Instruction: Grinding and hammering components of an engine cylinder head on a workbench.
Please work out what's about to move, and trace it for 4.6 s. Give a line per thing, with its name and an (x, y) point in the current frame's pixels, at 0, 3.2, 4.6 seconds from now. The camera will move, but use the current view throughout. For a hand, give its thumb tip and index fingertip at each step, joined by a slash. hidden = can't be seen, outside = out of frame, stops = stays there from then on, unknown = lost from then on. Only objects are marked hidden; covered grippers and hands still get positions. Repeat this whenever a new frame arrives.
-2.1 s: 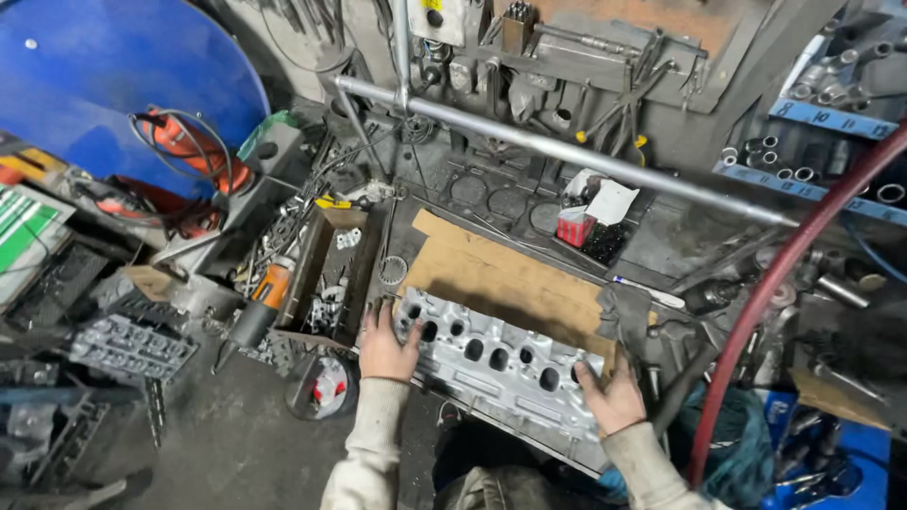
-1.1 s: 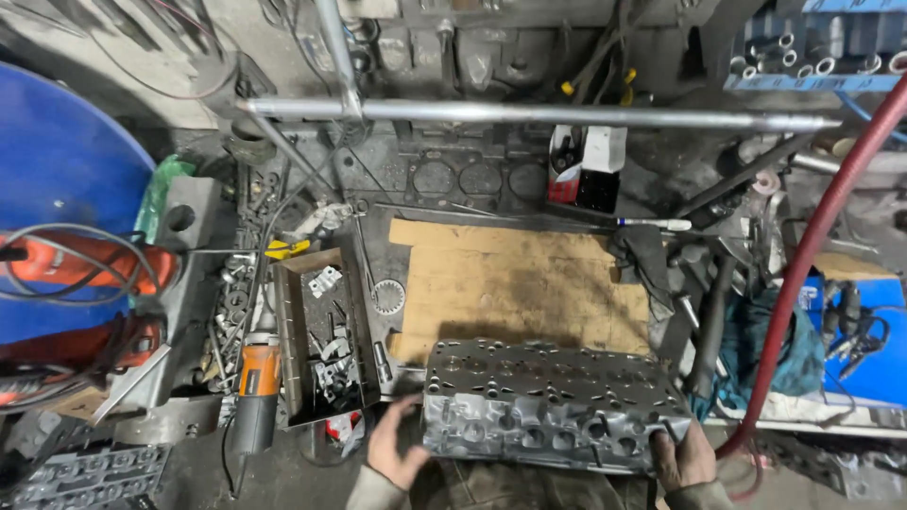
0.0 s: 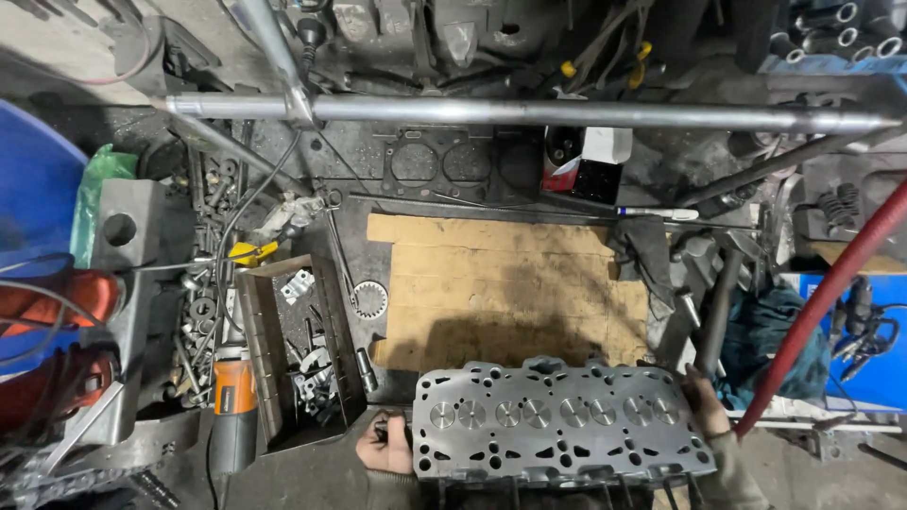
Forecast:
aluminium cylinder head: (556, 422) outside (500, 474)
left hand: (399, 409)/(407, 416) outside (410, 375)/(394, 271)
right hand: (697, 369)/(681, 373) (640, 490)/(632, 425) (560, 500)/(595, 402)

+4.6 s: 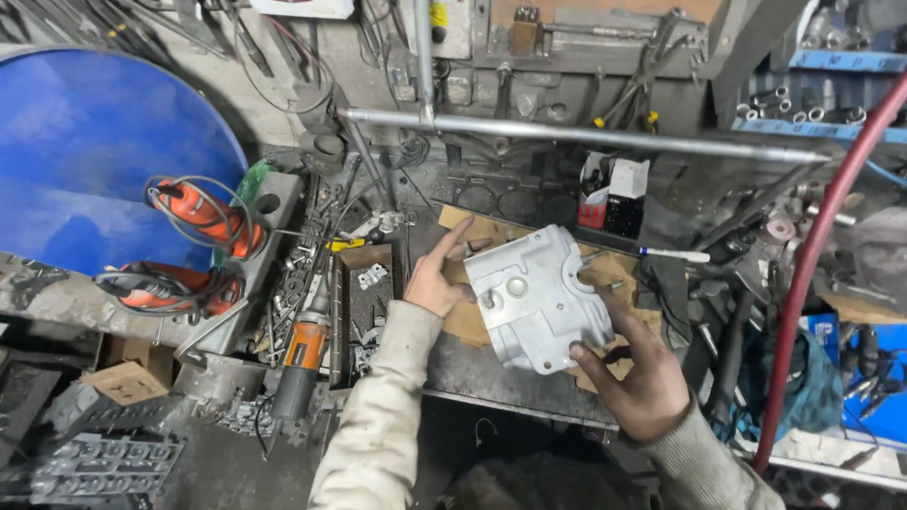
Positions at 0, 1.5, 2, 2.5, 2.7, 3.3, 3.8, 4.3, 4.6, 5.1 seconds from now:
aluminium cylinder head: (539, 300) (534, 334) stops
orange and grey die grinder: (302, 357) (312, 344) (348, 330) (360, 434) (315, 468) (619, 113) (522, 160) (572, 133) (534, 152) (572, 146)
left hand: (472, 300)/(475, 220) (325, 363)/(308, 341) (344, 379)/(314, 349) (345, 498)/(288, 455) outside/(233, 501) (686, 287)/(518, 64) (603, 274)/(498, 127) (623, 264)/(512, 132) (584, 287)/(473, 153) (617, 297)/(502, 150)
right hand: (574, 355)/(602, 293) (499, 434)/(492, 417) (344, 407)/(327, 382) (346, 443)/(289, 375) outside/(254, 443) (674, 309)/(606, 153) (591, 276)/(513, 202) (555, 296)/(485, 211) (582, 287)/(515, 191) (620, 274)/(555, 171)

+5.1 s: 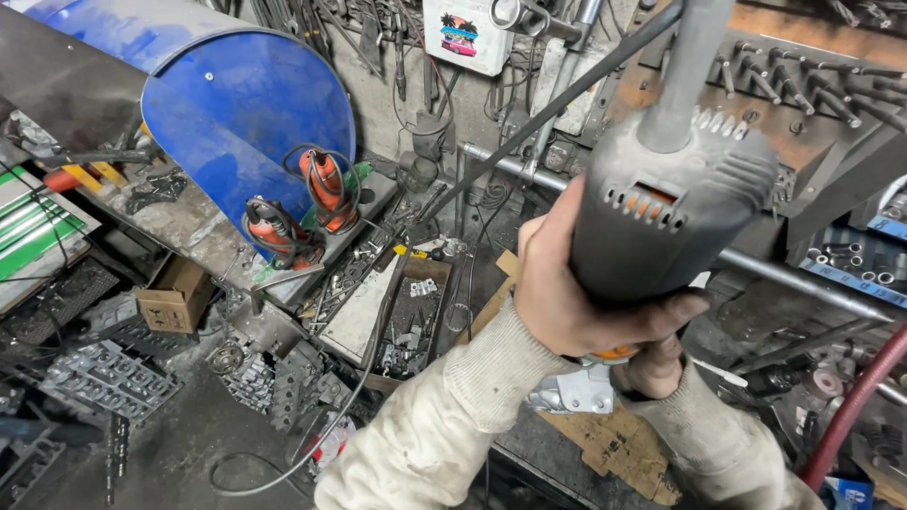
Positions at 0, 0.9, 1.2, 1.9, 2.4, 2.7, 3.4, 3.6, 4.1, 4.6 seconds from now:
orange and grey die grinder: (655, 227) (597, 210) (611, 195) (644, 196) (733, 170) (757, 173) (777, 198) (797, 235) (721, 186) (582, 192)
left hand: (699, 313)/(642, 189) (629, 284)/(576, 168) (624, 271)/(574, 149) (628, 292)/(590, 163) (706, 262)/(674, 127) (733, 257)/(701, 129) (750, 307)/(717, 177) (777, 352)/(740, 209) (721, 286)/(679, 156) (603, 304)/(554, 158)
right hand: (679, 330)/(637, 239) (629, 320)/(599, 238) (613, 308)/(593, 222) (598, 292)/(582, 219) (624, 318)/(613, 256) (648, 330)/(637, 266) (653, 344)/(640, 279) (654, 348)/(638, 282) (654, 330)/(624, 240) (623, 316)/(590, 233)

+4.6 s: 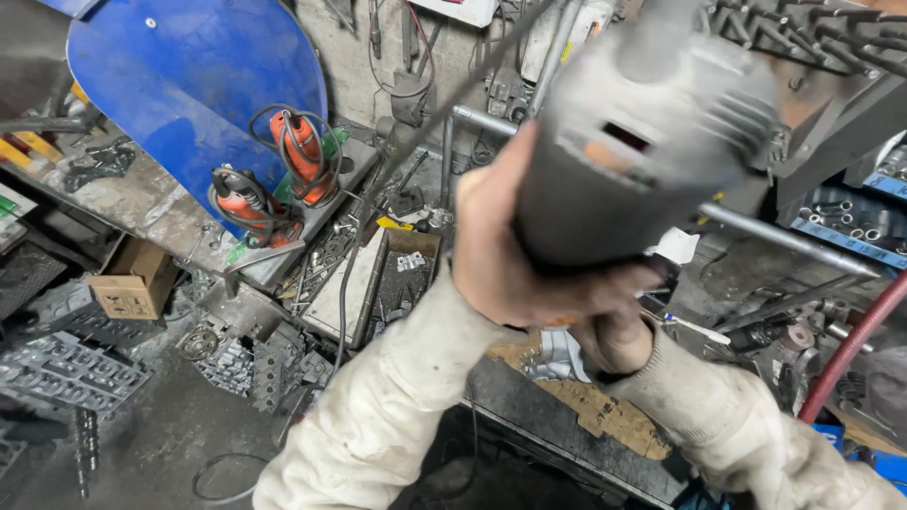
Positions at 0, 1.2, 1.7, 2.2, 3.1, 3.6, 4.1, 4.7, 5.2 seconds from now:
aluminium cylinder head: (561, 354) (561, 354) (561, 354) (561, 354) (578, 321) (556, 338) (556, 341) (532, 332) (532, 332)
orange and grey die grinder: (624, 163) (355, 411) (357, 322) (342, 293) (341, 317) stops
small punch set holder: hidden hidden hidden hidden (646, 97) (648, 131) (648, 426) (637, 448) (634, 444)
left hand: (652, 297)/(596, 121) (366, 424)/(313, 403) (364, 342)/(328, 313) (350, 292)/(343, 280) (593, 307)/(594, 298) (583, 327)/(587, 318) (629, 410)/(631, 403) (628, 450)/(640, 433) (627, 454)/(618, 441)
right hand: (647, 299)/(602, 205) (293, 380)/(307, 373) (354, 380)/(348, 381) (380, 392)/(377, 384) (646, 114)/(668, 85) (641, 137)/(658, 109) (638, 435)/(648, 414) (632, 468)/(639, 456) (655, 464)/(663, 453)

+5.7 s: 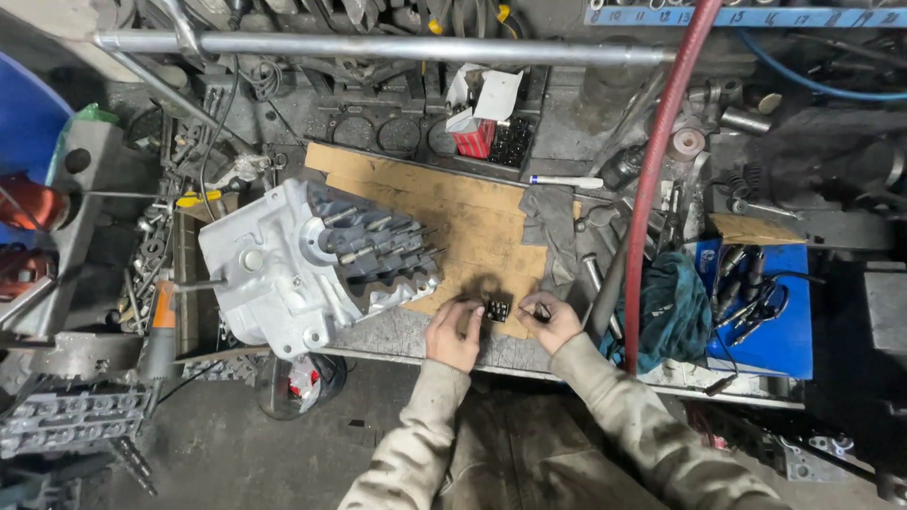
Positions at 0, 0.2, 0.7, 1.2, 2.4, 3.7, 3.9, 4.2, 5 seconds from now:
steel stamping punch: hidden hidden (462, 303) (478, 328) (479, 319) (498, 259) (501, 251) (486, 247) (486, 247)
steel stamping punch: hidden hidden hidden hidden hidden (545, 319) (548, 318) (535, 289) (482, 279)
left hand: (480, 310)/(475, 305) (497, 320)/(488, 307) (455, 290)/(467, 280) (490, 323)/(490, 314) (494, 311)/(488, 303) (507, 254)/(492, 253) (504, 252)/(499, 241) (536, 292)/(552, 266) (488, 297)/(493, 258)
right hand: (520, 317)/(523, 308) (508, 322)/(512, 300) (511, 320)/(511, 306) (506, 325)/(509, 310) (509, 320)/(512, 309) (550, 323)/(543, 303) (554, 326)/(549, 306) (532, 303)/(533, 289) (530, 284)/(531, 283)

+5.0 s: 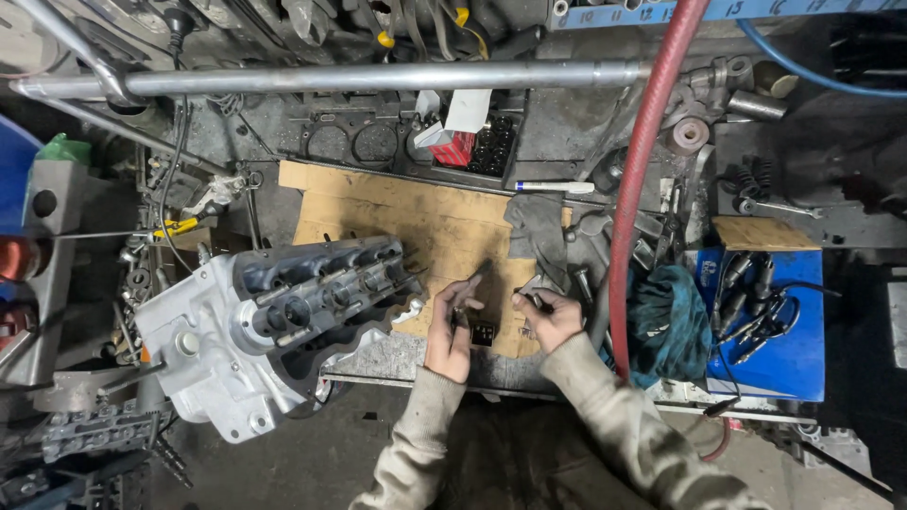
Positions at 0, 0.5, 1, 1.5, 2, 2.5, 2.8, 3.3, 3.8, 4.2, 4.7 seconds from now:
hammer: (601, 305) (601, 305) (601, 305) (601, 305) (589, 291) (581, 237) (439, 406) (299, 433) (274, 488) outside outside
steel stamping punch: (456, 309) (488, 280) (488, 253) stops
steel stamping punch: (536, 299) (503, 296) (525, 295) (506, 308) (405, 406) (164, 462) (105, 362) (126, 350) (139, 375) (174, 363) (187, 356)
left hand: (465, 326)/(466, 285) (487, 296)/(488, 254) (479, 285)/(493, 257) (509, 327)/(491, 301) (424, 419)/(422, 402) (175, 482)/(183, 438) (121, 378)/(106, 344) (143, 364)/(126, 330) (159, 401)/(140, 367) (190, 392)/(176, 358) (202, 379)/(180, 345)
right hand: (515, 301)/(516, 298) (489, 312)/(487, 291) (514, 299)/(512, 289) (515, 311)/(514, 289) (549, 332)/(586, 304) (608, 270)/(594, 266) (434, 390)/(437, 396) (313, 420)/(321, 399) (291, 465)/(326, 466) outside outside

